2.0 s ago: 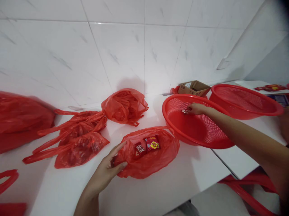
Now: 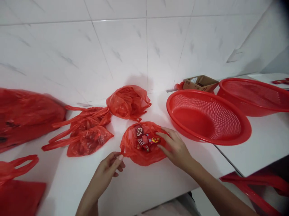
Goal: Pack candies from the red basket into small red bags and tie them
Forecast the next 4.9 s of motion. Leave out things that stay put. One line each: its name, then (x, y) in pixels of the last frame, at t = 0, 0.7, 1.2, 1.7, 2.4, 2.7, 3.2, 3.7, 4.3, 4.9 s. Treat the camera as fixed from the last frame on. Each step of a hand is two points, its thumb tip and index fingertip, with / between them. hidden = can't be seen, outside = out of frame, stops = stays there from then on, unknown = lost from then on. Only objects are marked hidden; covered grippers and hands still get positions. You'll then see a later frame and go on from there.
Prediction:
small red plastic bag with candies: (144, 144) (142, 144) (156, 141) (129, 181) (127, 153) (125, 152) (125, 145) (134, 139) (133, 137) (136, 136)
left hand: (123, 154)/(124, 156) (81, 126)/(86, 113) (87, 152)/(85, 161) (142, 156)/(141, 143) (116, 112)/(130, 112) (131, 129)/(133, 126) (122, 116)/(128, 130) (119, 131)/(127, 123) (114, 138)/(119, 144) (127, 125)/(129, 126)
right hand: (162, 143)/(158, 135) (192, 95)/(190, 99) (194, 90)/(195, 90) (132, 128)/(120, 125) (130, 128)/(129, 133) (129, 125)/(127, 126) (134, 118)/(132, 118) (130, 115)/(123, 110) (145, 111)/(147, 118) (140, 123)/(143, 123)

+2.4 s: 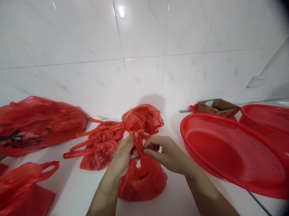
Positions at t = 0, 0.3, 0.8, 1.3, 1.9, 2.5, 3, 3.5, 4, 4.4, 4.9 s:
small red plastic bag with candies: (142, 179) (141, 178) (141, 170) (149, 163) (145, 159) (147, 157) (149, 153) stops
left hand: (136, 133)/(146, 133) (147, 152)/(149, 149) (140, 137)/(144, 152) (134, 150)/(143, 144) (128, 158)/(132, 164) (139, 144)/(141, 145) stops
right hand: (146, 151)/(145, 156) (146, 147)/(144, 148) (152, 142)/(150, 142) (147, 136)/(140, 130) (159, 132)/(160, 139) (153, 143)/(155, 144) (158, 140)/(160, 140) (158, 141)/(160, 140) (154, 143)/(158, 142) (157, 142)/(159, 141) (157, 142)/(160, 141)

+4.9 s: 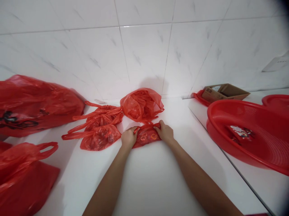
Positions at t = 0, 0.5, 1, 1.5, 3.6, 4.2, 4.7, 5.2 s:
small red plastic bag with candies: (147, 136) (148, 139) (154, 136) (109, 153) hidden hidden outside hidden
left hand: (138, 129)/(139, 128) (129, 136)/(128, 144) (149, 133)/(149, 129) (106, 145)/(107, 145) unknown
right hand: (155, 126)/(159, 126) (164, 121)/(167, 127) (166, 119)/(166, 124) (164, 121)/(166, 120) outside outside outside outside

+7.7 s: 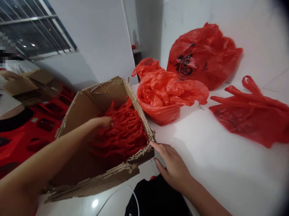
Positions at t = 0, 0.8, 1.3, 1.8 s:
tied red candy bag: (251, 123) (265, 126) (272, 157) (116, 132)
left hand: (118, 117)/(115, 116) (274, 117)/(274, 112) (268, 136)/(240, 131) (110, 125)/(112, 124)

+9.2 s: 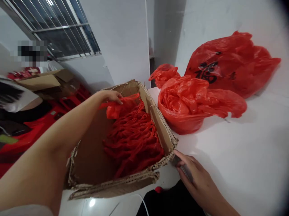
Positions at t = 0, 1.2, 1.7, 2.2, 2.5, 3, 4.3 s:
right hand: (182, 168)/(175, 151) (186, 178)/(179, 155) unknown

